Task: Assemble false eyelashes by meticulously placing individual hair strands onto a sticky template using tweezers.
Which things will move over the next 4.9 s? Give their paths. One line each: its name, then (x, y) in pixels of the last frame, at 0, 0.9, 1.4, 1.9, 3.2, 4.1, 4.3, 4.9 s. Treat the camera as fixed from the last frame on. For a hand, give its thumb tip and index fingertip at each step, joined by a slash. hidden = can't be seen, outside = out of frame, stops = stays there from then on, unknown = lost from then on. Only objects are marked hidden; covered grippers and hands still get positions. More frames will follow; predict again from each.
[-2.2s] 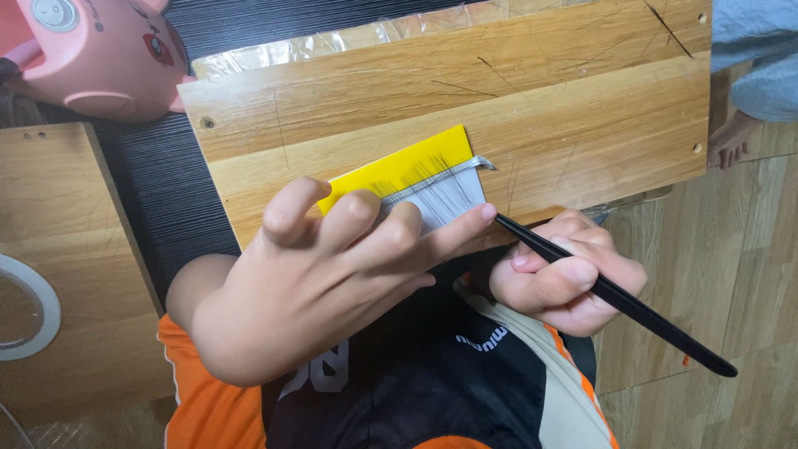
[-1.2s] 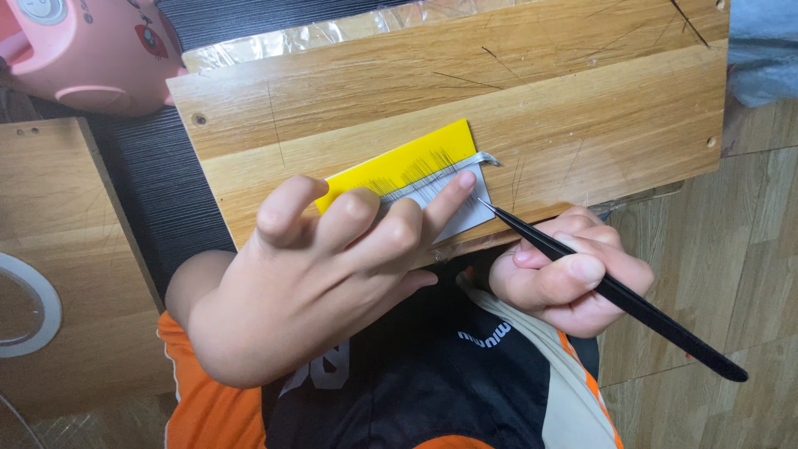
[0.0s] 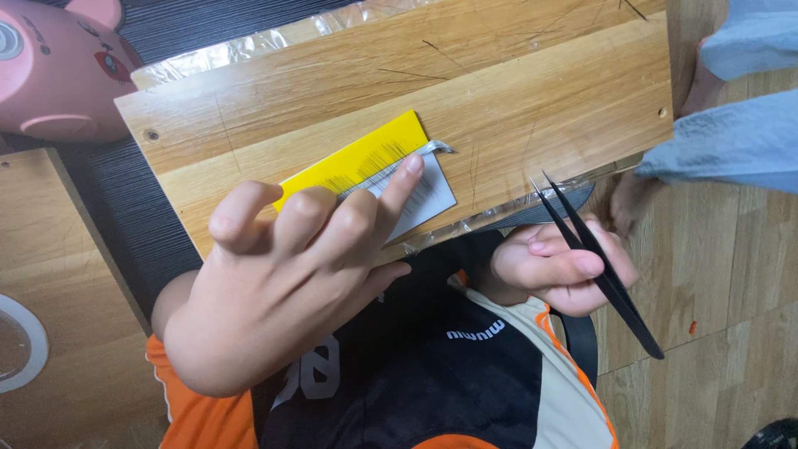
left hand: (400, 248)/(415, 163) (405, 245)/(414, 149) stops
right hand: (605, 266)/(582, 237) (596, 239)/(571, 230) (597, 247)/(574, 233) (601, 250)/(569, 244) (603, 245)/(572, 241) (606, 245)/(569, 238) (614, 259)/(583, 247) (602, 252)/(575, 240)

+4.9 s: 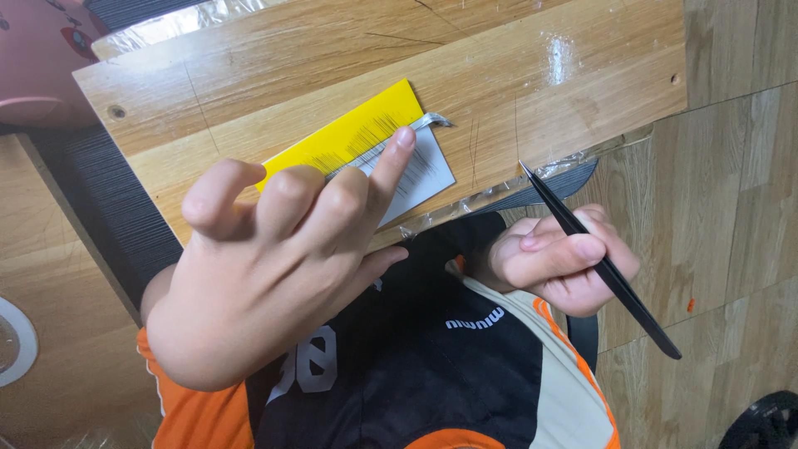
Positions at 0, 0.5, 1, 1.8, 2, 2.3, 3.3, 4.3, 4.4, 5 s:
black tweezers: (601, 263) (594, 256) (594, 261) (595, 286) (599, 288) (590, 284) (591, 282) (593, 281) (593, 282) (673, 223)
left hand: (397, 231)/(406, 135) (399, 233)/(406, 135) (397, 230)/(408, 135) (395, 237)/(405, 145) (394, 242)/(405, 144) (398, 241)/(406, 145) (393, 237)/(408, 141) (396, 232)/(411, 141) (396, 232)/(410, 140) (388, 256)/(395, 160)
right hand: (602, 242)/(573, 229) (594, 237)/(564, 229) (595, 243)/(567, 232) (597, 262)/(564, 259) (602, 274)/(573, 261) (594, 267)/(566, 253) (596, 265)/(570, 255) (600, 264)/(570, 255) (600, 266)/(572, 257) (664, 195)/(615, 198)

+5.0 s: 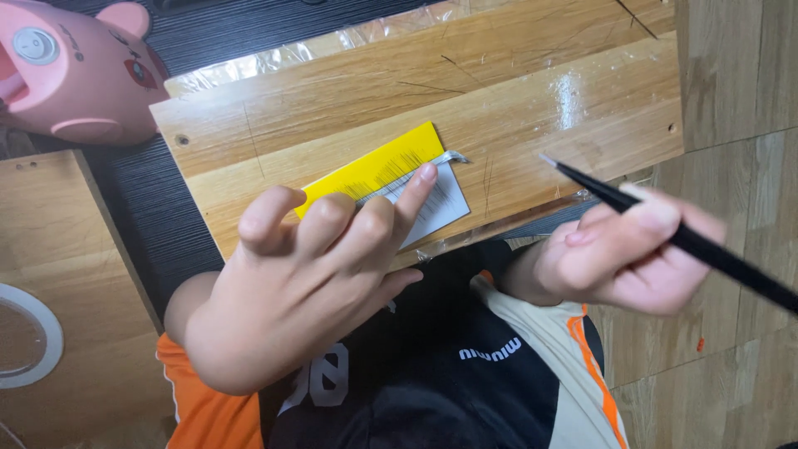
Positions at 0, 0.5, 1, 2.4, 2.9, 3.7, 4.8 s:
black tweezers: (680, 234) (672, 130) (626, 236) (600, 234) (595, 230) (584, 223) (574, 220)
left hand: (412, 262)/(428, 171) (402, 266)/(421, 182) (401, 247)/(449, 206) (405, 237)/(446, 181) (399, 233)/(444, 172) (413, 233)/(440, 165) (413, 232)/(437, 163)
right hand: (670, 208)/(626, 212) (668, 95)/(630, 132) (638, 213)/(593, 220) (599, 213)/(558, 228) (593, 209)/(557, 221) (588, 203)/(552, 216) (564, 211)/(547, 204)

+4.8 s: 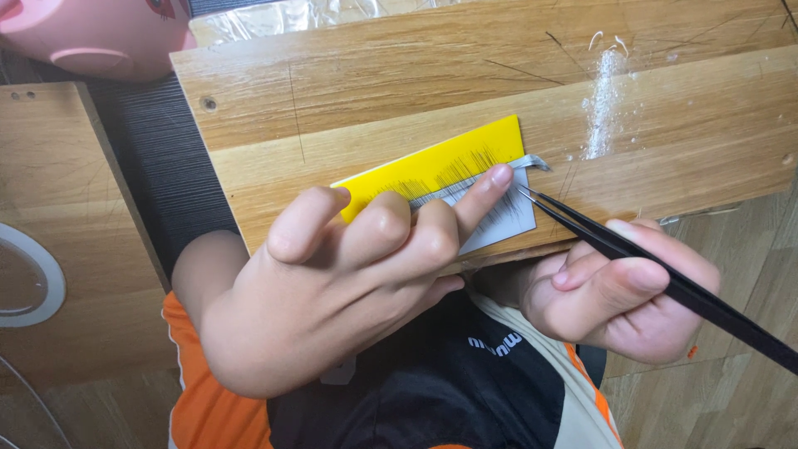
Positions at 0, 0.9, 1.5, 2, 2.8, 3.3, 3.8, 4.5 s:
black tweezers: (665, 279) (660, 276) (660, 270) (662, 278) (639, 321) (644, 305) (662, 315) (666, 333)
left hand: (461, 251)/(507, 181) (441, 238)/(511, 181) (439, 236)/(511, 180) (427, 236)/(506, 182) (443, 220)/(514, 169) (439, 223)/(528, 166) (449, 219)/(535, 165) (467, 246)/(532, 178)
right hand: (664, 274)/(625, 246) (673, 275)/(627, 250) (677, 273)/(621, 254) (675, 295)/(634, 259) (639, 343)/(635, 301) (646, 309)/(628, 280) (670, 319)/(636, 288) (667, 325)/(642, 296)

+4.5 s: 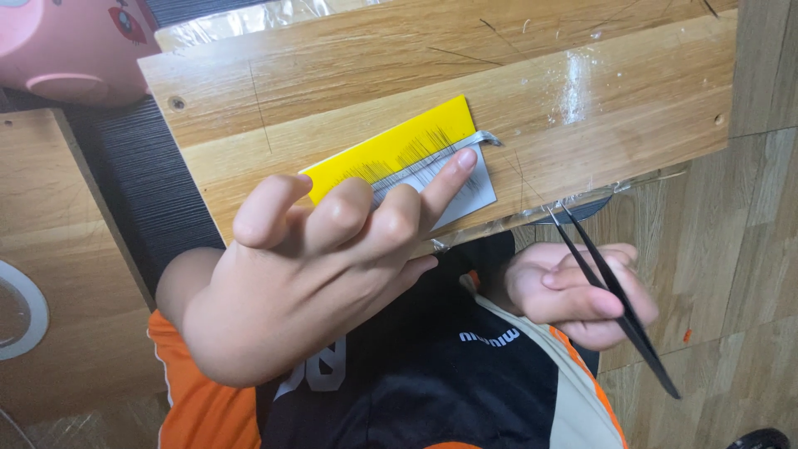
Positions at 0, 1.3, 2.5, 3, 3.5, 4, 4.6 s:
black tweezers: (617, 303) (607, 290) (614, 288) stops
left hand: (422, 236)/(471, 166) (435, 227)/(477, 153) (441, 221)/(477, 145) (440, 219)/(476, 143) stops
right hand: (616, 294)/(595, 272) (611, 291)/(580, 268) (624, 283)/(573, 277) (629, 281)/(588, 266) (627, 279)/(581, 268) (626, 282)/(575, 274) (624, 278)/(578, 266)

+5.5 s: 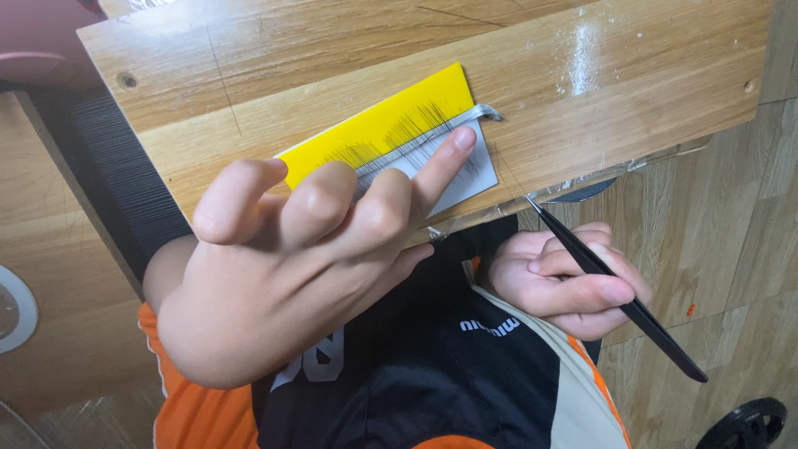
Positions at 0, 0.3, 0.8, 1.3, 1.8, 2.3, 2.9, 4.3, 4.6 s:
black tweezers: (618, 291) (625, 295) (619, 295) (619, 296) (657, 326) (718, 227) (702, 319) (617, 304) (621, 337)
left hand: (417, 221)/(465, 140) (419, 223)/(465, 141) (416, 229)/(463, 145) (417, 231)/(461, 145) (414, 249)/(456, 173) (402, 279)/(435, 214) (388, 263)/(476, 257) (404, 267)/(430, 180) (404, 259)/(405, 176)
right hand: (629, 291)/(573, 270) (638, 284)/(584, 264) (636, 273)/(589, 258) (635, 270)/(590, 259) (663, 304)/(612, 284) (692, 190)/(616, 208) (715, 313)/(611, 290) (614, 291)/(551, 265) (621, 338)/(568, 280)

